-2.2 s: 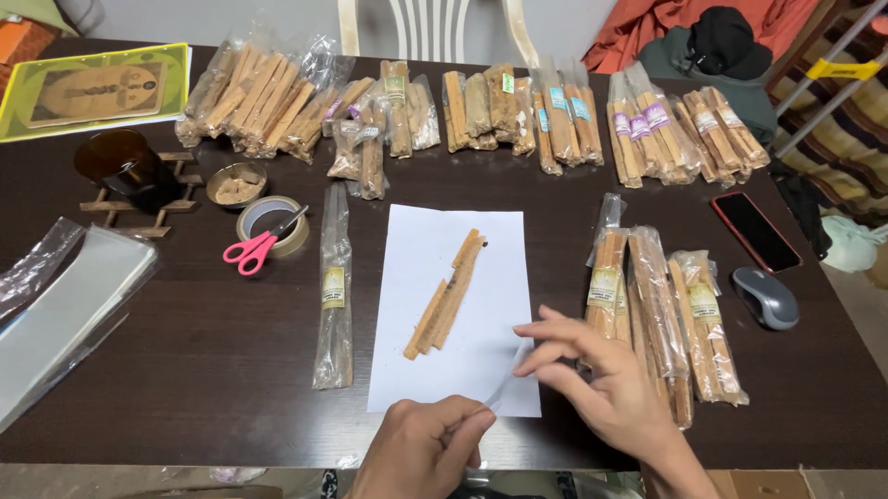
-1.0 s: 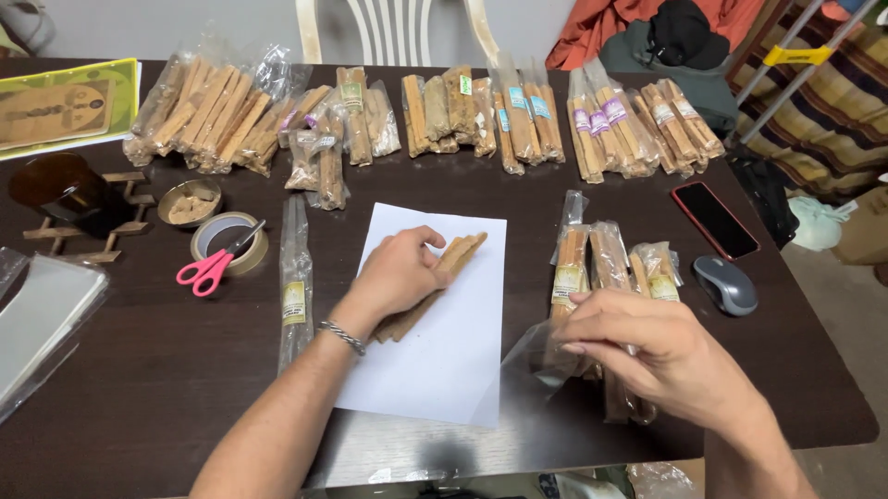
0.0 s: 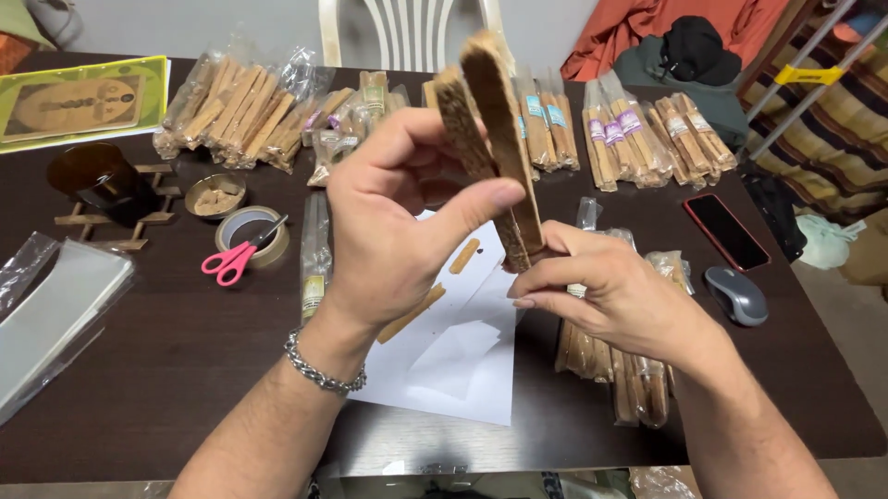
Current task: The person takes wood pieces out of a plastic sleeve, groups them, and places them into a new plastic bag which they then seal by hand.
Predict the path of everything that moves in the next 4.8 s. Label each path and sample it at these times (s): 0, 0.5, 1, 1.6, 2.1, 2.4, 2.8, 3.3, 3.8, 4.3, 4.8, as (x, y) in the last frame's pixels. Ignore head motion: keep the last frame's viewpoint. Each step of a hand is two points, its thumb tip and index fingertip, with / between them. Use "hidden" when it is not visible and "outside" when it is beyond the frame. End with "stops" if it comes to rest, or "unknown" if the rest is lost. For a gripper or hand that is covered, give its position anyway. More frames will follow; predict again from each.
clear plastic bag: (469, 333) (479, 314) (458, 255) (473, 226) (480, 215) (492, 197) (541, 201) (549, 251) (493, 266) (494, 287) (527, 255)
bunch of long wood sticks: (495, 152) (507, 160) (470, 156) (489, 162) (484, 214) (480, 234) (537, 245) (542, 269) (486, 286) (488, 294) (520, 278)
short wood piece: (465, 256) (465, 256) (465, 256) (465, 256) (465, 256) (465, 256) (465, 256) (466, 224) (567, 250) (555, 304) (549, 332)
left hand: (518, 191)/(484, 141) (518, 190)/(488, 117) (479, 169)/(465, 139) (483, 229)/(472, 168) (493, 246)/(483, 175) (493, 266)/(483, 203) (444, 306)/(421, 281) (447, 226)/(454, 224) (496, 175)/(505, 177) (514, 206)/(515, 223) (403, 338)/(395, 312)
right hand: (521, 299)/(516, 302) (507, 283)/(499, 278) (478, 207)/(472, 200) (493, 191)/(484, 182) (505, 167)/(499, 156) (527, 148)/(521, 138) (575, 154)/(574, 140) (576, 202)/(576, 197) (530, 236)/(525, 226) (521, 244)/(515, 234) (548, 224)/(543, 217)

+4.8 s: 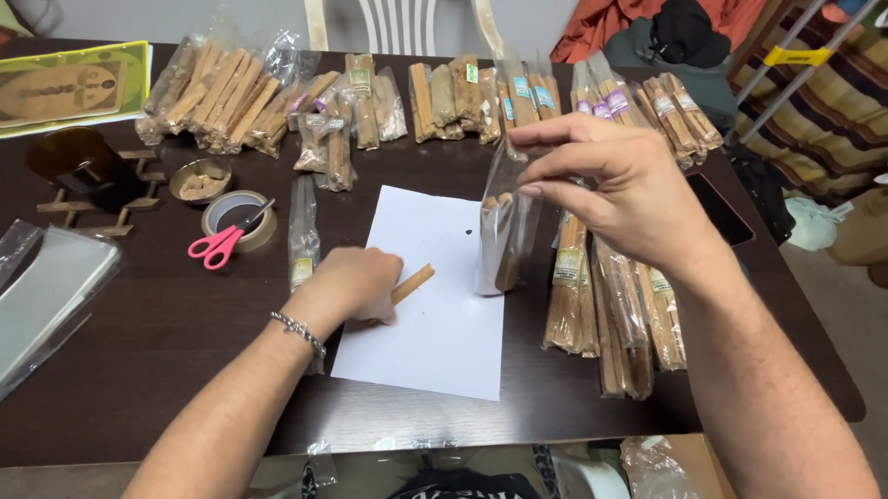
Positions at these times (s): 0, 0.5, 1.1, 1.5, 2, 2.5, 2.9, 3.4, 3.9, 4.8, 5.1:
clear plastic bag: (505, 222) (481, 229) (472, 241) (470, 248) (480, 223) (435, 211) (434, 225) (427, 229) (444, 246) (431, 338) (429, 339)
bunch of long wood sticks: (497, 243) (474, 247) (465, 255) (462, 256) (473, 243) (432, 214) (430, 229) (425, 236) (449, 257) (442, 343) (443, 341)
short wood piece: (508, 270) (483, 269) hidden hidden hidden (466, 260) (462, 272) (455, 269) hidden hidden hidden
medium wood stick: (408, 287) (453, 88) (473, 127) (497, 209) (482, 237) (425, 180) (425, 191) (428, 203) (437, 225) (411, 333) (411, 333)
left hand: (390, 315)/(382, 290) (411, 113)/(393, 101) (450, 111)/(494, 35) (487, 148)/(498, 141) (489, 284)/(484, 213) (470, 216)/(472, 208) (446, 186)/(454, 189) (436, 168)/(445, 168) (412, 168)/(420, 168) (356, 334)/(360, 330) (359, 332)/(349, 303)
right hand: (524, 190)/(519, 183) (507, 198)/(502, 193) (503, 206)/(499, 198) (497, 205)/(494, 196) (489, 180)/(486, 174) (476, 240)/(477, 203) (474, 243)/(467, 268) (448, 274)/(438, 263) (487, 239)/(469, 247) (479, 309)/(469, 311) (489, 311)/(477, 311)

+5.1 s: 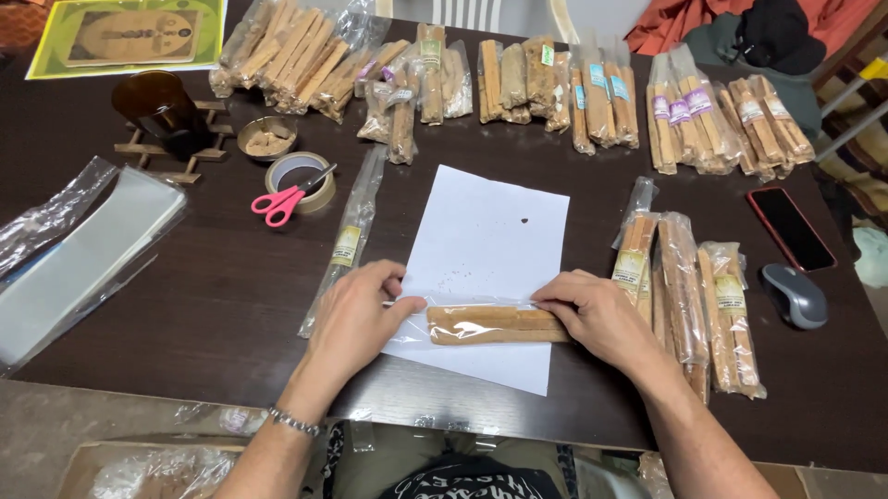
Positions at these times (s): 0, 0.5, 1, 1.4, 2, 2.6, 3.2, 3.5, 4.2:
clear plastic bag: (481, 323) (487, 323) (496, 327) (511, 329) (503, 331) (458, 337) (464, 337) (466, 338) (503, 339)
bunch of long wood sticks: (495, 327) (500, 327) (510, 332) (521, 333) (507, 333) (482, 337) (483, 337) (486, 338) (502, 341)
piece of clear tape: hidden hidden hidden hidden hidden (367, 407) (367, 429) (410, 438) (553, 324)
left hand: (415, 307)/(405, 276) (417, 306)/(414, 309) (474, 319)/(487, 309) (481, 314)/(501, 312) (482, 333)/(494, 337) (390, 481)/(395, 491) (366, 448)/(373, 453) (414, 446)/(419, 457) (543, 320)/(540, 330)
right hand: (545, 303)/(532, 302) (561, 305)/(553, 307) (573, 318)/(565, 324) (530, 362)/(539, 314) (524, 350)/(524, 326) (526, 355)/(521, 327) (532, 357)/(526, 330) (535, 354)/(527, 330) (549, 363)/(527, 348)

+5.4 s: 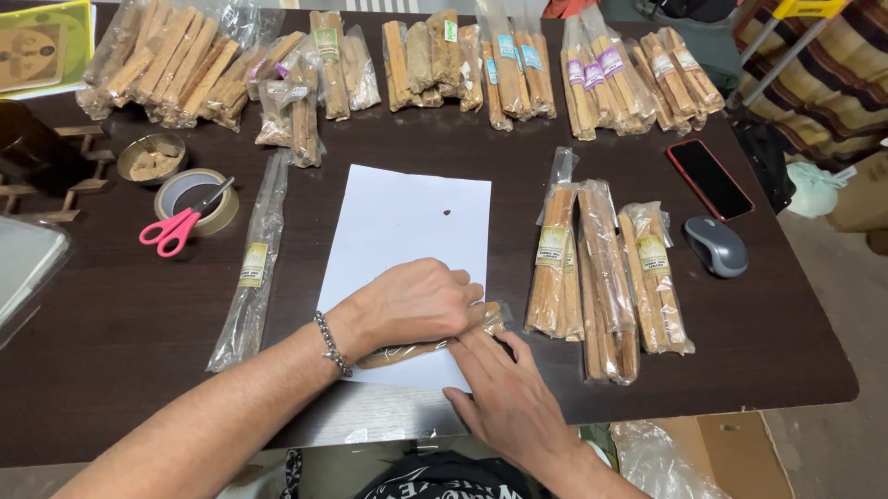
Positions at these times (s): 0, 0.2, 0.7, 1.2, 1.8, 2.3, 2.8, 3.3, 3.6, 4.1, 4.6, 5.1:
clear plastic bag: (423, 344) (424, 344) (427, 343) (481, 320) (488, 314) (482, 323) (471, 328) (416, 330) stops
bunch of long wood sticks: (420, 348) (421, 348) (425, 345) (484, 320) (490, 315) (486, 323) (473, 328) (430, 327) (433, 327) stops
left hand: (462, 304)/(463, 313) (466, 303)/(458, 316) (454, 301)/(448, 312) (458, 307)/(454, 318) (463, 312)/(443, 335) (464, 328)/(474, 317) (456, 327)/(451, 331) (462, 339)/(477, 321) (459, 342)/(459, 341) (456, 339)/(468, 333) (454, 335)/(462, 338) (451, 344)/(455, 342)
right hand: (447, 387)/(444, 343) (445, 386)/(446, 343) (446, 388)/(446, 339) (445, 390)/(446, 345) (447, 390)/(450, 364) (459, 398)/(455, 378) (465, 403)/(481, 314) (473, 406)/(481, 317) (497, 401)/(489, 318) (523, 375)/(511, 323) (511, 367)/(494, 329) (508, 360)/(500, 332)

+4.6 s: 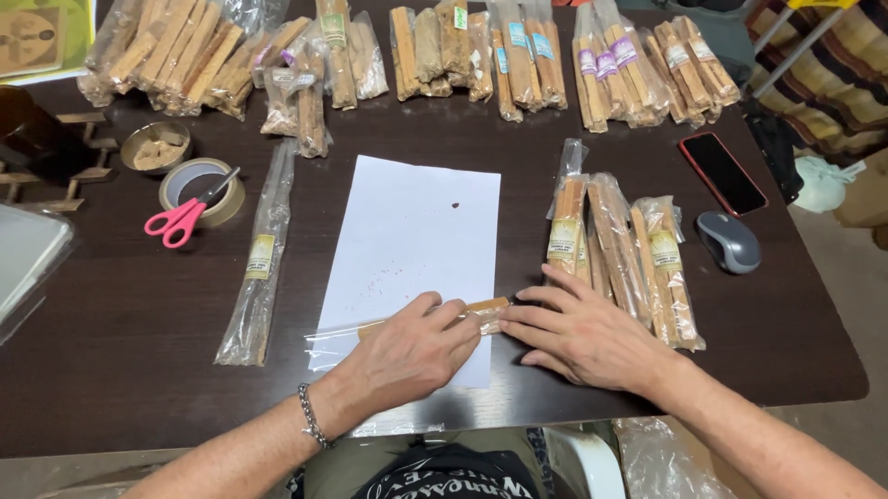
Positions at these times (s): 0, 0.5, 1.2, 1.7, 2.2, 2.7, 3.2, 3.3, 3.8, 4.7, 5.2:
clear plastic bag: (423, 324) (423, 324) (443, 327) (392, 344) (386, 343) (399, 323) (392, 328) (390, 328) (387, 332) (408, 350) (416, 352)
bunch of long wood sticks: (444, 322) (444, 321) (453, 326) (406, 341) (407, 337) (412, 316) (398, 320) (396, 319) (393, 322) (410, 342) (416, 346)
white paper sheet: (412, 268) (412, 268) (412, 268) (412, 268) (412, 268) (371, 274) (360, 289) stops
piece of clear tape: (490, 320) (489, 320) (487, 321) (475, 307) (463, 294) (452, 282) (425, 284) (423, 283) (420, 285) (425, 296) (423, 294)
left hand: (460, 331)/(468, 333) (457, 340)/(461, 337) (375, 341)/(434, 314) (246, 402)/(237, 362) (326, 348)/(338, 343) (324, 402)/(321, 399) (335, 428)/(334, 434) (334, 437)/(339, 433) (340, 437)/(344, 418) (380, 495)/(377, 456) (397, 456)/(395, 456)
right hand: (518, 363)/(501, 325) (514, 356)/(506, 327) (534, 349)/(517, 310) (439, 383)/(427, 348) (401, 352)/(385, 328) (409, 351)/(368, 347) (371, 409)/(352, 402) (357, 417)/(353, 407) (350, 419)/(355, 411) (401, 446)/(382, 424) (422, 452)/(408, 440)

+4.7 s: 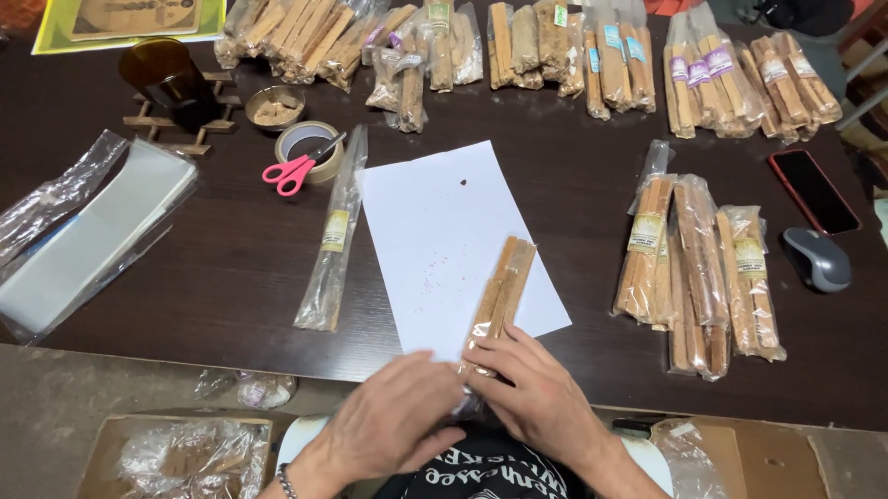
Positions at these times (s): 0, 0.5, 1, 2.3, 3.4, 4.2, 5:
clear plastic bag: (497, 305) (502, 309) (503, 301) (510, 280) (506, 287) (509, 281) (512, 281)
bunch of long wood sticks: (499, 298) (502, 304) (503, 297) (510, 278) (506, 287) (509, 279) (513, 277)
piece of clear tape: (519, 256) (515, 256) (508, 253) (512, 237) stops
piece of clear tape: hidden hidden hidden hidden (438, 384) (452, 408) (514, 316)
left hand: (464, 429)/(464, 395) (480, 399)/(477, 399) (488, 366)/(494, 376) (495, 320)/(488, 334) (438, 400)/(444, 401) (455, 410)/(453, 429) (521, 318)/(487, 328)
right hand: (477, 395)/(463, 371) (497, 405)/(486, 390) (501, 379)/(501, 375) (490, 397)/(498, 342) (469, 428)/(491, 337) (470, 419)/(495, 335) (473, 410)/(493, 342)

